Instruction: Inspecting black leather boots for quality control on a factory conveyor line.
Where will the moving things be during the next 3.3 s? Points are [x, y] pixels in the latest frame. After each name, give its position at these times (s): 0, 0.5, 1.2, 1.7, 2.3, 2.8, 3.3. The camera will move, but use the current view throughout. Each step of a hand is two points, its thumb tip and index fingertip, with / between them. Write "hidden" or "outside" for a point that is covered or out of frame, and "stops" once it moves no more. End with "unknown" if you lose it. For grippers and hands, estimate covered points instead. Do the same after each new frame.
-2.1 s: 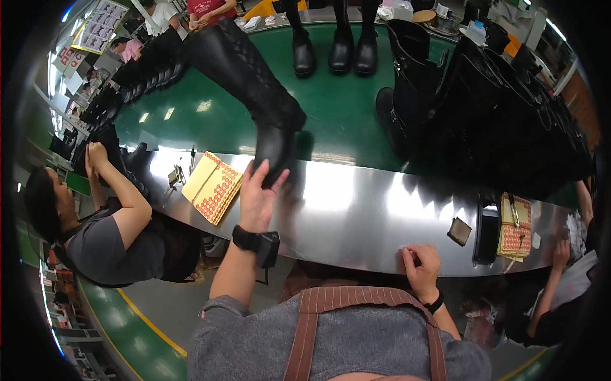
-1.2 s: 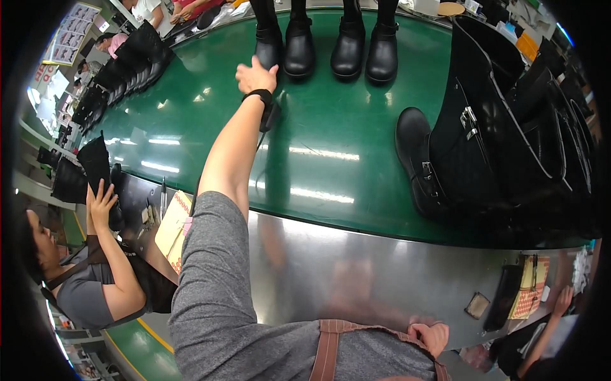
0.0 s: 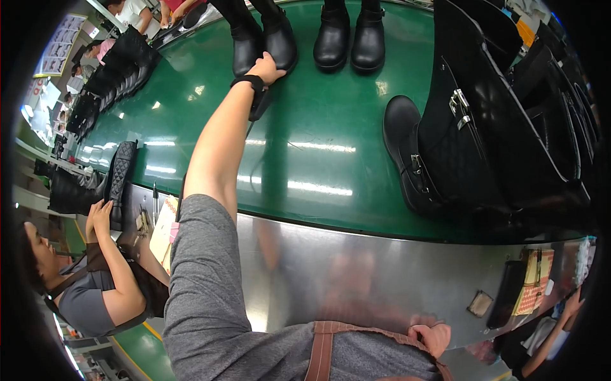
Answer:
tall black leather boot: [276, 29] [277, 28] hidden hidden hidden outside [258, 354]
small brown cleaning pad: [480, 304] [480, 304] [480, 304] [427, 315] [303, 308] [390, 270] [450, 316]
left hand: [288, 73]/[263, 54] [283, 79]/[271, 47] [285, 290]/[283, 249] [289, 318]/[279, 283] [287, 314]/[271, 274] [288, 313]/[279, 280] [327, 294]/[304, 275]
right hand: [413, 329]/[415, 331] [414, 328]/[413, 329] [457, 327]/[467, 320] [424, 322]/[435, 312] [327, 318]/[326, 314] [389, 282]/[394, 268] [446, 318]/[453, 313]

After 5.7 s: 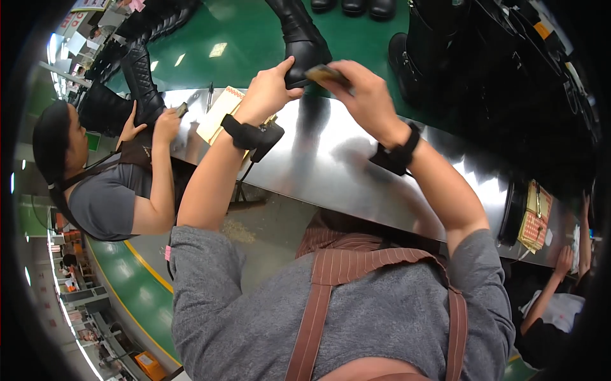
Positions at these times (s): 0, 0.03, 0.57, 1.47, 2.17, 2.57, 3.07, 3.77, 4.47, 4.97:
tall black leather boot: [301, 33] [300, 33] [297, 35] [300, 23] outside stops
small brown cleaning pad: [326, 76] [314, 72] [329, 74] [445, 210] [445, 234] [446, 220] [446, 199] [538, 228] [542, 217] [551, 228]
left hand: [299, 91]/[290, 58] [300, 93]/[291, 58] [301, 95]/[291, 62] [319, 111]/[287, 65] [290, 16]/[275, 2] [313, 32]/[302, 21] [374, 148]/[367, 122] [357, 175]/[363, 140] [355, 176]/[361, 140] [422, 109]/[403, 68]
right hand: [335, 90]/[339, 79] [316, 80]/[320, 69] [328, 78]/[326, 69] [440, 211]/[446, 205] [438, 228]/[444, 225] [441, 218]/[449, 210] [436, 207]/[447, 192] [535, 231]/[542, 228] [545, 221]/[548, 216] [531, 223]/[532, 217]

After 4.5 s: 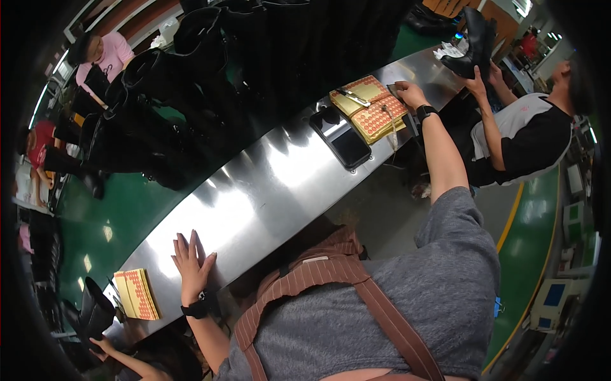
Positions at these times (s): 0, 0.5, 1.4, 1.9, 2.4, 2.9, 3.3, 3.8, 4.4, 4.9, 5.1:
pair of black buckled boots: [138, 145] [138, 145] [82, 207] [77, 218] [65, 281] stops
quilted black zip boot: hidden hidden [165, 109] [165, 109] [163, 88] [94, 252] [124, 252] [143, 240] [125, 270] [135, 294] [149, 251]
quilted black zip boot: hidden hidden [192, 86] [192, 86] [190, 63] [107, 202] [119, 230] [277, 143] [260, 174] stops
left hand: [214, 257]/[192, 233] [187, 181]/[158, 169] [99, 208]/[95, 217] [110, 211]/[99, 220] [214, 88]/[187, 100] [89, 195]/[85, 194] [152, 229]/[140, 215] [203, 250]/[160, 259] [158, 298]/[126, 283] [160, 356]/[151, 345] [125, 265]/[77, 294]
right hand: [398, 90]/[398, 84] [354, 125]/[351, 119] [293, 194]/[289, 191] [290, 197]/[287, 193] [290, 198]/[287, 194] [262, 218]/[259, 222] [242, 252]/[204, 182] [285, 166]/[284, 158] [209, 227]/[189, 193] [169, 216]/[181, 211] [185, 231]/[188, 214]

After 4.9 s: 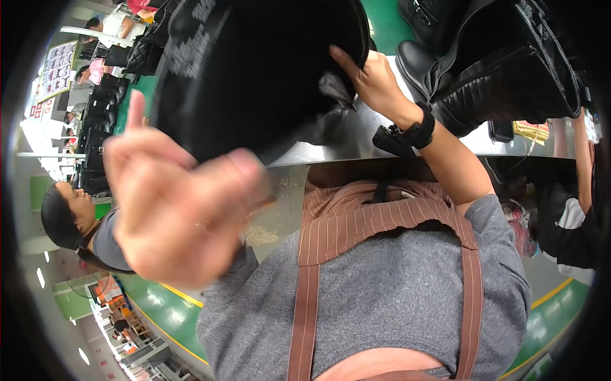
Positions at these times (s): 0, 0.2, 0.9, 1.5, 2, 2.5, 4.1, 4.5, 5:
quilted black zip boot: [277, 81] [282, 76] [275, 76] [283, 67] [262, 70] [252, 65] [278, 48] [231, 69] [227, 90]
quilted black zip boot: [492, 81] [492, 81] [492, 81] [492, 81] [492, 81] [492, 81] [492, 81] [492, 81] [440, 62]
left hand: [241, 184]/[254, 157] [260, 62]/[165, 52] [332, 130]/[310, 112] [338, 125]/[304, 105] [243, 87]/[190, 73] [217, 78]/[192, 63] [296, 79]/[218, 63] [216, 73]/[192, 85] [373, 119]/[361, 106]
right hand: [331, 55]/[337, 63] [330, 83]/[339, 72] [336, 107]/[343, 125] [341, 30]/[339, 61] [295, 97]/[308, 72] [272, 89]/[283, 52] [377, 124]/[383, 118] [455, 135]/[489, 116] [408, 121]/[417, 104]

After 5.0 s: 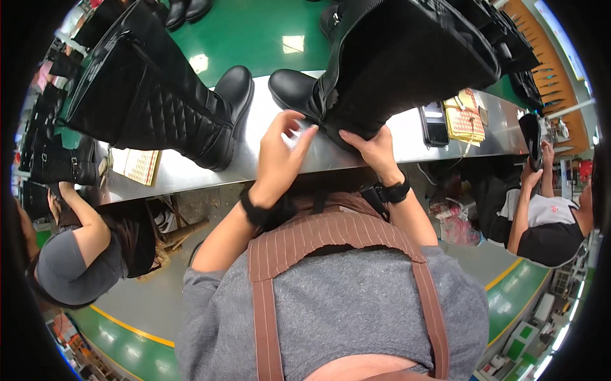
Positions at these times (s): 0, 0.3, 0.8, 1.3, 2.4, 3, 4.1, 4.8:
quilted black zip boot: [382, 76] [384, 73] [384, 67] [387, 59] [395, 49] [401, 56] [415, 50] [423, 51]
left hand: [307, 134]/[296, 121] [322, 128]/[317, 132] [326, 125]/[324, 143] [342, 101]/[343, 118] [356, 109]/[355, 126] [354, 117]/[354, 133] [399, 73]/[396, 100] [403, 24]/[410, 69]
right hand: [343, 133]/[351, 116] [342, 139]/[347, 120] [341, 143]/[343, 118] [348, 135]/[350, 110] [433, 46]/[455, 44] [426, 107]/[483, 95] [424, 61]/[414, 21] [349, 133]/[355, 108]

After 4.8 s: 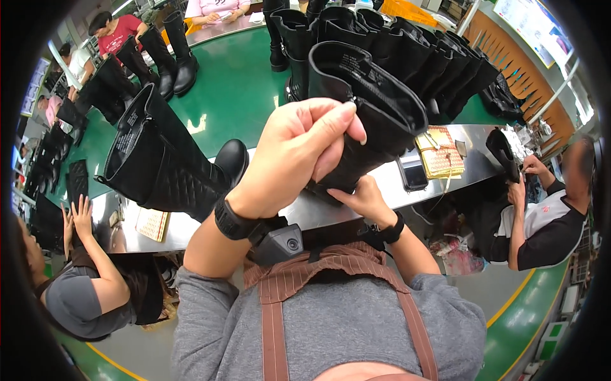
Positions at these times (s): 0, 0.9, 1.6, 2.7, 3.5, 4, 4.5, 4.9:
quilted black zip boot: [172, 167] [177, 165] [206, 194] [280, 203] [193, 145] [179, 128] [180, 129] [180, 134]
quilted black zip boot: [363, 124] [353, 138] [368, 167] [422, 196] [248, 121] [226, 103] [234, 102] [239, 103]
left hand: [342, 108]/[354, 142] [234, 211]/[221, 193] [249, 201]/[265, 186] [236, 207]/[224, 174] [182, 206]/[205, 184] [192, 212]/[212, 193] [197, 214]/[217, 193] [187, 212]/[201, 191]
right hand: [333, 193]/[335, 170] [321, 203]/[320, 178] [333, 198]/[314, 189] [314, 151]/[293, 148] [285, 155]/[256, 162] [279, 162]/[254, 167] [278, 173]/[257, 174] [287, 162]/[263, 162]

